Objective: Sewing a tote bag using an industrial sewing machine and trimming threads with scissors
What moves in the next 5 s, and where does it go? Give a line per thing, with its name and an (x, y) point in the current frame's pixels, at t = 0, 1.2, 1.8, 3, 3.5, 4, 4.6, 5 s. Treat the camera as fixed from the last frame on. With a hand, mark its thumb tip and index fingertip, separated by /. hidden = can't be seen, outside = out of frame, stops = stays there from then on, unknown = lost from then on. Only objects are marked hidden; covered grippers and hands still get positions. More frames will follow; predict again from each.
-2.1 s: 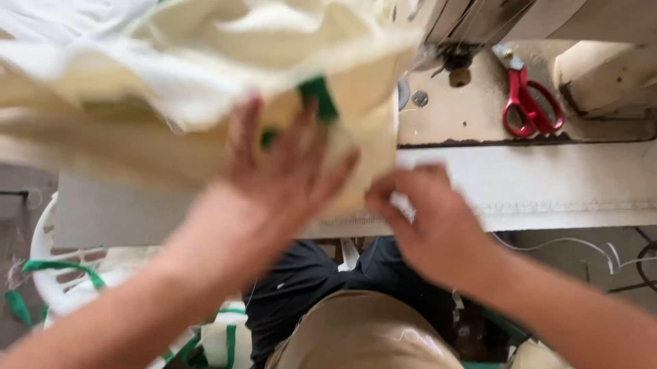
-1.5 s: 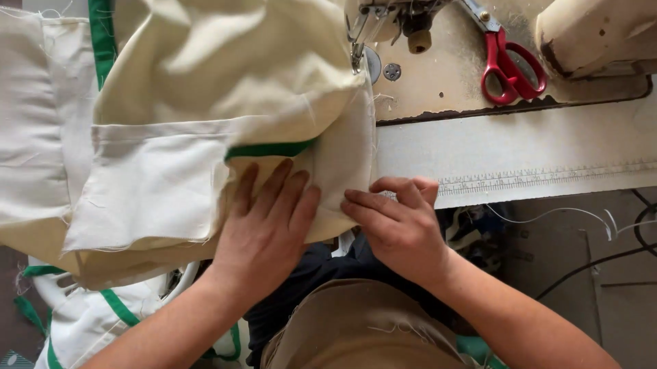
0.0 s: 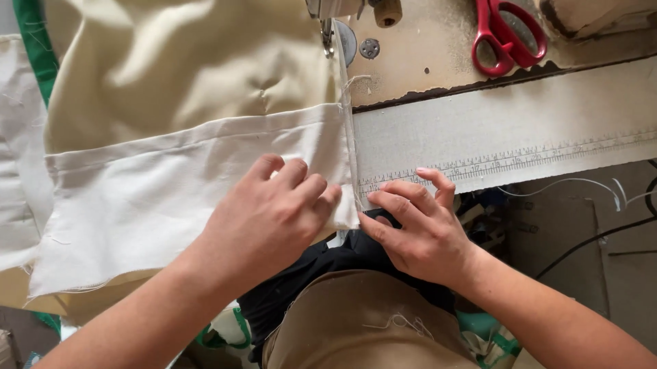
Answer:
cream and white tote bag with green handles: (200, 128) (195, 122) (188, 80) (136, 59) (102, 85) (183, 74) (186, 70) (180, 73)
left hand: (323, 202)/(324, 198) (338, 171)/(341, 118) (328, 135)/(334, 88) (207, 193)/(173, 165) (217, 217)/(232, 192) (324, 235)/(311, 195) (323, 157)/(328, 153) (280, 76)/(285, 81)
right hand: (381, 220)/(363, 218) (339, 178)/(342, 126) (335, 134)/(336, 88) (289, 173)/(279, 132) (261, 195)/(269, 189) (329, 223)/(330, 231) (342, 211)/(335, 201) (331, 220)/(322, 205)

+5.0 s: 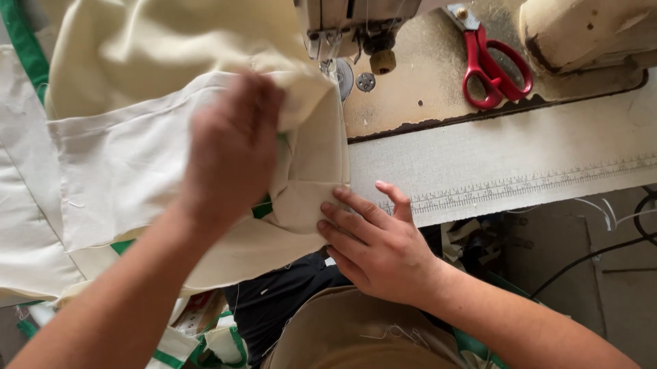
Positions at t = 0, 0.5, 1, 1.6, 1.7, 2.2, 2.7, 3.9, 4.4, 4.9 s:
cream and white tote bag with green handles: (185, 108) (196, 124) (183, 108) (187, 90) (190, 92) (191, 88) (193, 81) (177, 55) (180, 81) (171, 93)
left hand: (281, 109)/(285, 113) (243, 80)/(224, 50) (216, 123)/(198, 103) (299, 188)/(315, 166) (309, 188)/(320, 164) (309, 155)/(317, 147) (323, 174)/(322, 159) (310, 136)/(323, 120) (289, 197)/(294, 188) (237, 186)/(237, 185)
right hand: (330, 245)/(320, 230) (333, 230)/(321, 227) (308, 205)/(328, 212) (329, 224)/(330, 207) (330, 223)/(331, 206) (329, 224)/(327, 205) (326, 225)/(329, 204) (335, 177)/(320, 176) (334, 178)/(316, 170) (336, 179)/(325, 182)

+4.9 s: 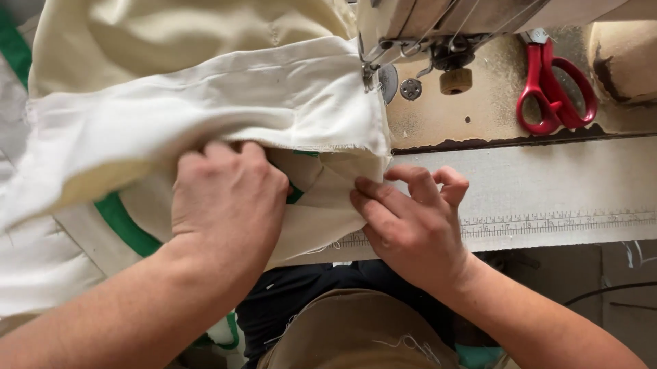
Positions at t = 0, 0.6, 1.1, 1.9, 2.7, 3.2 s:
cream and white tote bag with green handles: (200, 82) (210, 82) (214, 72) (209, 42) (205, 46) (207, 48)
left hand: (259, 188)/(257, 186) (359, 167)/(394, 141) (358, 157)/(368, 143) (361, 153)/(372, 137) (362, 134)/(352, 137) (361, 149)/(359, 138)
right hand: (371, 197)/(357, 198) (365, 223)/(363, 199) (363, 222)/(360, 199) (364, 195)/(366, 172) (386, 137)/(373, 129) (400, 147)/(372, 140)

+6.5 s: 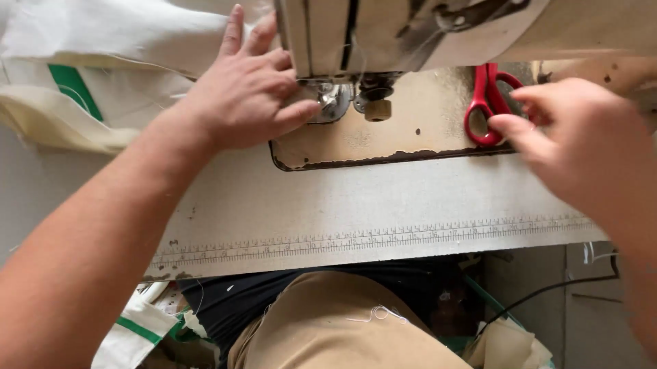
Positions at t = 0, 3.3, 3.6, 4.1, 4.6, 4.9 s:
cream and white tote bag with green handles: (133, 51) (139, 115) (150, 113) (125, 145) (150, 155) (145, 160)
left hand: (321, 103)/(326, 71) (254, 74)/(217, 63) (285, 132)/(270, 115) (234, 142)/(248, 126) (215, 106)/(222, 111) (293, 165)/(291, 167)
right hand: (496, 122)/(516, 99) (295, 206)/(293, 197) (307, 200)/(307, 202) (297, 213)/(306, 202) (305, 212)/(301, 189) (311, 208)/(307, 194)

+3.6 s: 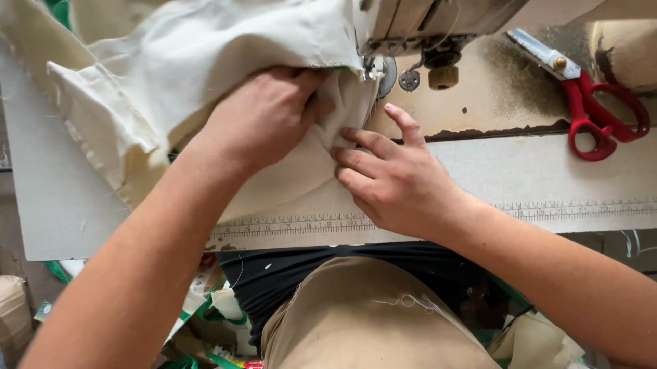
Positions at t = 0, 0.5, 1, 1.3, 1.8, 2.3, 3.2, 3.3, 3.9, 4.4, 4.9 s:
cream and white tote bag with green handles: (205, 87) (188, 114) (208, 126) (203, 131) (199, 134) (202, 153) (201, 145) (205, 144) (206, 154) (207, 154) (192, 171)
left hand: (329, 110)/(314, 93) (286, 115)/(303, 98) (269, 79)/(276, 84) (338, 141)/(336, 143) (332, 131)/(350, 106) (357, 132)/(360, 114) (362, 133)/(377, 95) (361, 131)/(377, 93) (363, 138)/(378, 101) (326, 157)/(357, 103) (275, 66)/(244, 51)
right hand: (351, 176)/(350, 178) (341, 188)/(349, 178) (347, 189)/(343, 166) (354, 185)/(349, 171) (362, 181)/(355, 170) (369, 176)/(361, 169) unknown

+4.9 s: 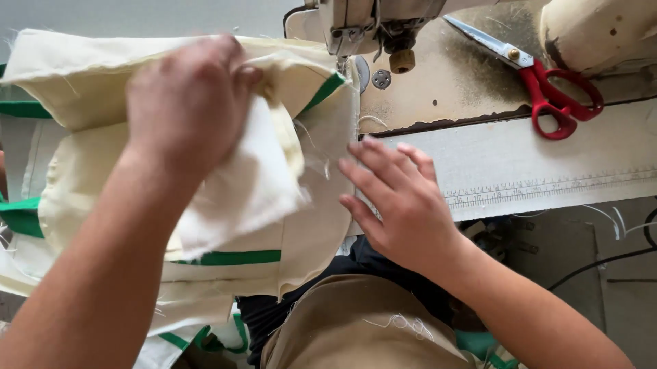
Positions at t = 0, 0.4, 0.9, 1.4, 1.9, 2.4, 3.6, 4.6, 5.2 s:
cream and white tote bag with green handles: (185, 169) (188, 169) (191, 172) (181, 170) (189, 180) (196, 195) (214, 158) (211, 130) (194, 165)
left hand: (257, 73)/(230, 62) (276, 237)/(295, 206) (301, 223)/(222, 104) (290, 261)/(228, 185) (256, 262)/(267, 251) (334, 341)/(322, 298) (349, 175)/(337, 135) (342, 131)/(343, 99) (201, 62)/outside
right hand: (342, 197)/(344, 161) (350, 176)/(347, 170) (391, 234)/(381, 196) (345, 252)/(343, 202) (354, 233)/(356, 209) (354, 156)/(367, 101) (377, 169)/(352, 162) (367, 144)/(351, 121) (336, 214)/(319, 194)

